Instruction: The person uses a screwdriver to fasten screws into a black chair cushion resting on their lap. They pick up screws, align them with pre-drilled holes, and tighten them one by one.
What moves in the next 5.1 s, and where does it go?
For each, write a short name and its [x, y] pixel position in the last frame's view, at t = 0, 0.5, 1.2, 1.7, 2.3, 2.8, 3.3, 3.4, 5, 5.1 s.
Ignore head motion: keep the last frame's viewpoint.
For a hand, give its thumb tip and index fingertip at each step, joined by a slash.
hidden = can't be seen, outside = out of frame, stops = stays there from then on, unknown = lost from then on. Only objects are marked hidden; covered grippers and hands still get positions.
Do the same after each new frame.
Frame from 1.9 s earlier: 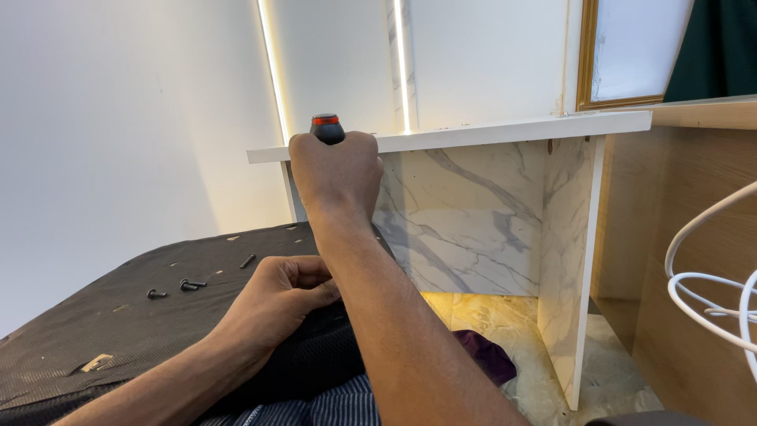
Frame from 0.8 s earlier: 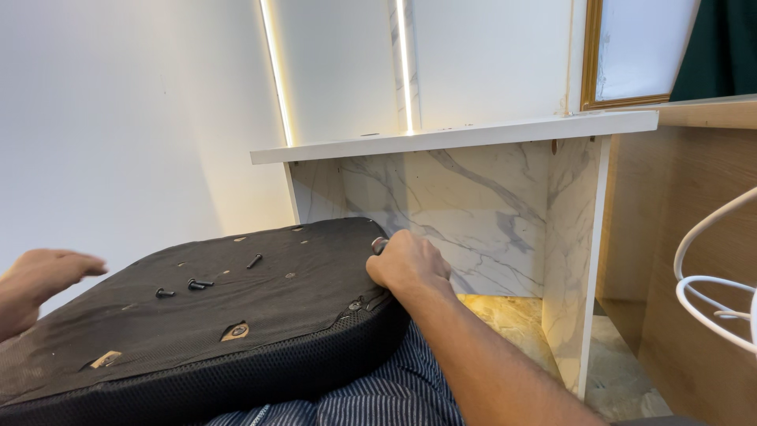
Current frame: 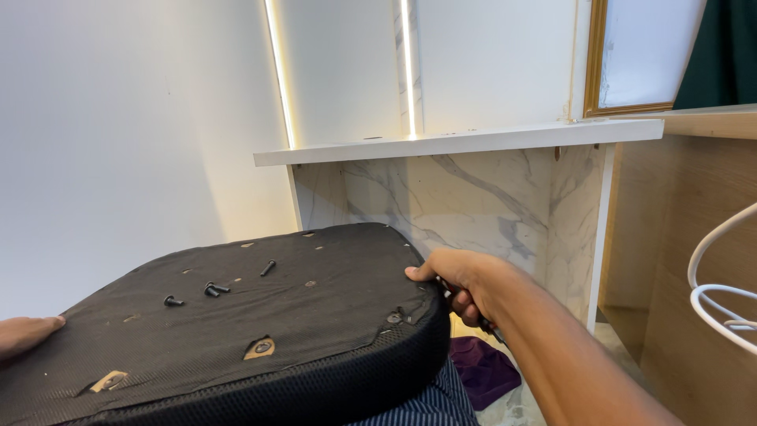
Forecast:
black chair cushion: [237, 317] [270, 323] [263, 322] [274, 324] [279, 333] [279, 333] [279, 333] [279, 333] [290, 328] [290, 326]
red and black screwdriver: [485, 322] [540, 331] [520, 280] [537, 245] [366, 164] [374, 197] [372, 217] [360, 220] [355, 267] [355, 267]
black screw: [220, 288] [220, 288] [220, 288] [220, 288] [220, 288] [214, 304] [199, 288] [200, 289] [261, 250] [261, 250]
left hand: [76, 317]/[75, 352] [79, 337]/[70, 368] [82, 323]/[71, 348] [84, 267]/[64, 270] [196, 305]/[196, 299] [197, 305]/[185, 311] [180, 293]/[168, 289] [183, 297]/[172, 292] unknown
right hand: [412, 271]/[443, 287] [466, 258]/[489, 278] [433, 238]/[466, 253] [442, 241]/[478, 249] [320, 136]/[338, 168] [347, 196]/[361, 218] [344, 220]/[353, 242] [336, 231]/[349, 248] [426, 232]/[456, 234] [436, 235]/[465, 237]

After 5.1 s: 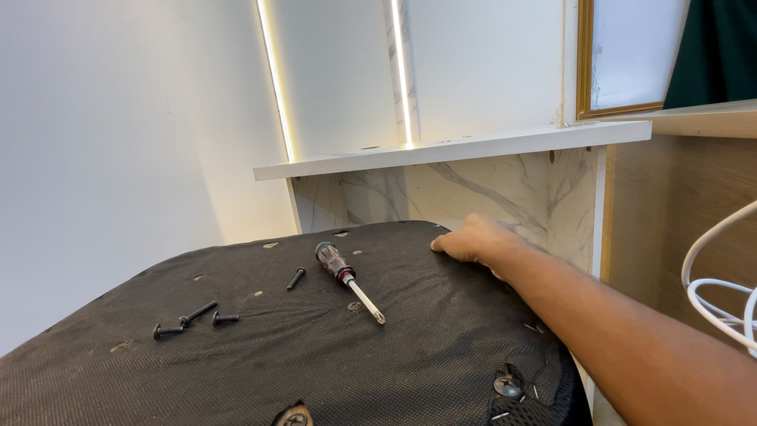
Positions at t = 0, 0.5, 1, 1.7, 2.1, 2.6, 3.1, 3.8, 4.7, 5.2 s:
black chair cushion: [287, 336] [286, 330] [292, 322] [297, 316] [270, 315] [268, 317] [255, 313] [251, 314] [265, 311] [257, 312]
left hand: [74, 343]/[56, 336] [138, 301]/[131, 338] [138, 295]/[131, 345] [97, 320]/[101, 348] [96, 312]/[96, 343] [105, 323]/[116, 358] [109, 306]/[122, 351] [66, 336]/[79, 375] [71, 323]/[76, 359] [77, 316]/[85, 355]
right hand: [433, 242]/[463, 243] [439, 256]/[443, 289] [465, 272]/[483, 308] [488, 245]/[494, 274] [447, 280]/[450, 324] [469, 236]/[466, 255] [432, 298]/[452, 319] [398, 264]/[404, 292] [418, 260]/[425, 299] [414, 259]/[420, 287]

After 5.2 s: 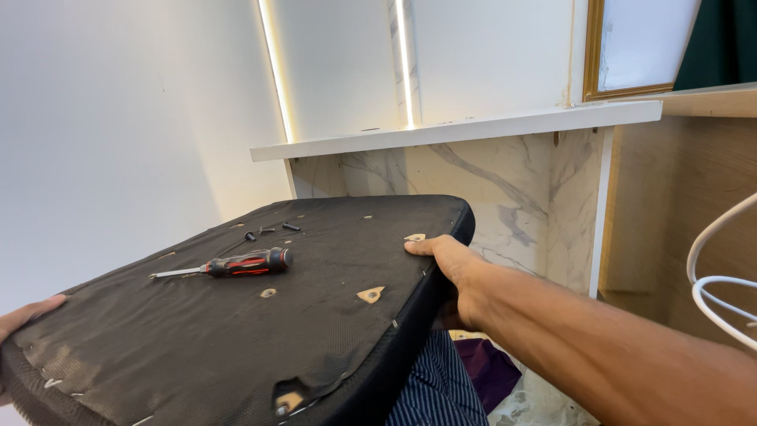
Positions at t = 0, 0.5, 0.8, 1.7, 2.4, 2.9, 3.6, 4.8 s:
black chair cushion: [248, 298] [245, 296] [248, 297] [267, 297] [295, 306] [322, 306] [322, 306] [295, 296]
red and black screwdriver: [227, 267] [227, 267] [227, 267] [227, 267] [227, 267] [229, 275] [260, 267] [342, 277]
black screw: [281, 257] [281, 257] [281, 257] [281, 257] [281, 257] [234, 241] [226, 218] [172, 296]
left hand: [69, 303]/[81, 341] [79, 294]/[87, 337] [81, 305]/[92, 343] [90, 300]/[97, 337] [109, 280]/[103, 291] [255, 254]/[246, 251] [220, 229]/[220, 238] [155, 308]/[165, 309]
right hand: [408, 243]/[414, 272] [366, 304]/[409, 350] [445, 224]/[456, 245] [434, 233]/[450, 255] [488, 263]/[538, 312] [212, 294]/[260, 291] [262, 289]/[286, 293] [348, 305]/[377, 298]

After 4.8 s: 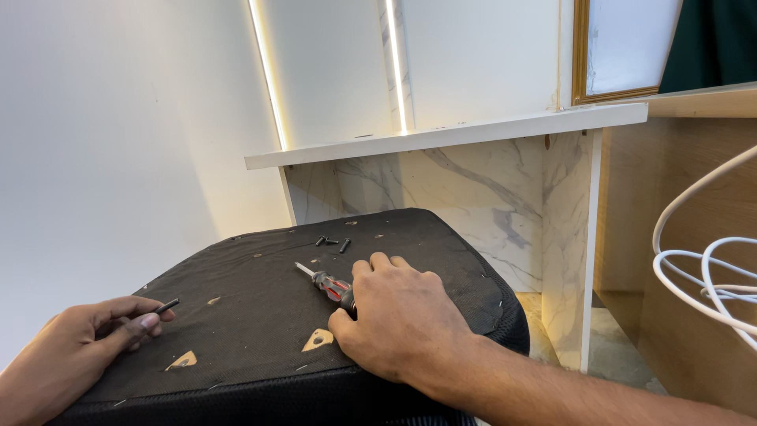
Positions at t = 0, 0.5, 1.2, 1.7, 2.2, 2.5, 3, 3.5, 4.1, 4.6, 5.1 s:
red and black screwdriver: [335, 289] [337, 272] [339, 261] [368, 230] [376, 198] [381, 197] [393, 202] [384, 205] [379, 207] [382, 176] [371, 197]
black screw: [166, 308] [184, 288] [277, 289] [313, 291] [304, 275] [323, 277] [326, 296] stops
left hand: [150, 320]/[159, 320] [173, 299]/[174, 300] [266, 292]/[269, 288] [310, 272]/[318, 282] [305, 271]/[315, 257] [322, 272]/[328, 262] [326, 290]/[335, 276] [328, 293]/[336, 281] [320, 293]/[330, 283] stops
right hand: [343, 314]/[373, 306] [349, 296]/[376, 284] [355, 270]/[376, 270] [397, 191]/[404, 208] [357, 157]/[370, 158] [368, 189]/[369, 188] [385, 184]/[383, 191] [363, 199]/[374, 209] [358, 205]/[373, 209] [362, 178]/[376, 203] [348, 228]/[358, 224]

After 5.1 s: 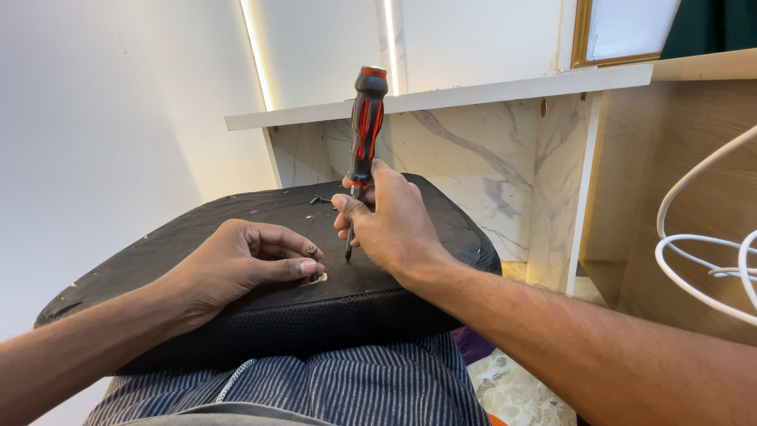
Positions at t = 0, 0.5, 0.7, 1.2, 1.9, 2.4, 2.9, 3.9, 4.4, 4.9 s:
red and black screwdriver: [361, 168] [376, 161] [380, 143] [327, 140] [315, 140] [311, 143] [306, 142] [322, 143] [310, 140] [312, 141]
left hand: [310, 264]/[314, 259] [307, 268]/[310, 261] [309, 265]/[309, 260] [304, 268]/[312, 261] [309, 264]/[311, 261] [311, 266]/[312, 265] [310, 266]/[311, 265] [307, 262]/[311, 263] [307, 260]/[312, 260] [307, 260]/[312, 243]
right hand: [337, 198]/[347, 194] [346, 186]/[347, 208] [352, 162]/[344, 188] [303, 191]/[306, 199] [294, 198]/[306, 203] [298, 193]/[298, 194] [290, 203]/[304, 201] [294, 195]/[307, 198] [302, 190]/[299, 187] [293, 199]/[312, 195]

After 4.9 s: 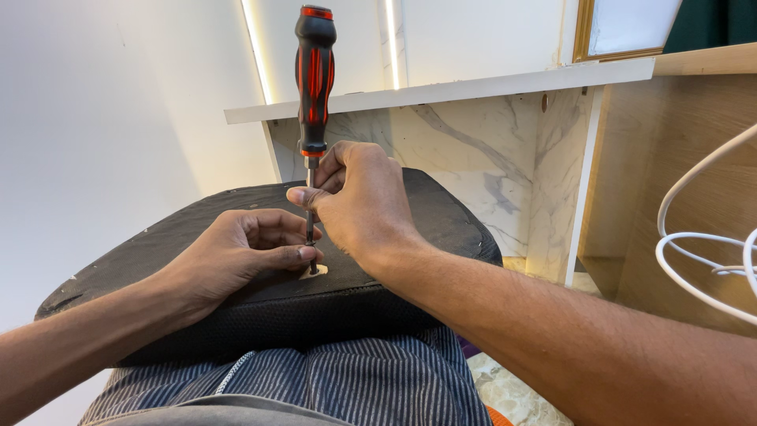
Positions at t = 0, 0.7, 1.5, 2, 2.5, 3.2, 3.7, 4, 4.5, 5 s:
left hand: [307, 255]/[312, 237] [311, 250]/[313, 248] [316, 251]/[316, 257] [317, 252]/[318, 257] [316, 253]/[318, 257] [316, 251]/[319, 259] [313, 249]/[320, 253] stops
right hand: [293, 192]/[313, 188] [303, 173]/[306, 182] [294, 183]/[298, 181] [297, 190]/[311, 187] [306, 185]/[301, 178] [299, 183]/[290, 184] [307, 185]/[298, 186] [305, 186]/[299, 186] [303, 184]/[303, 187] [299, 189]/[312, 191]

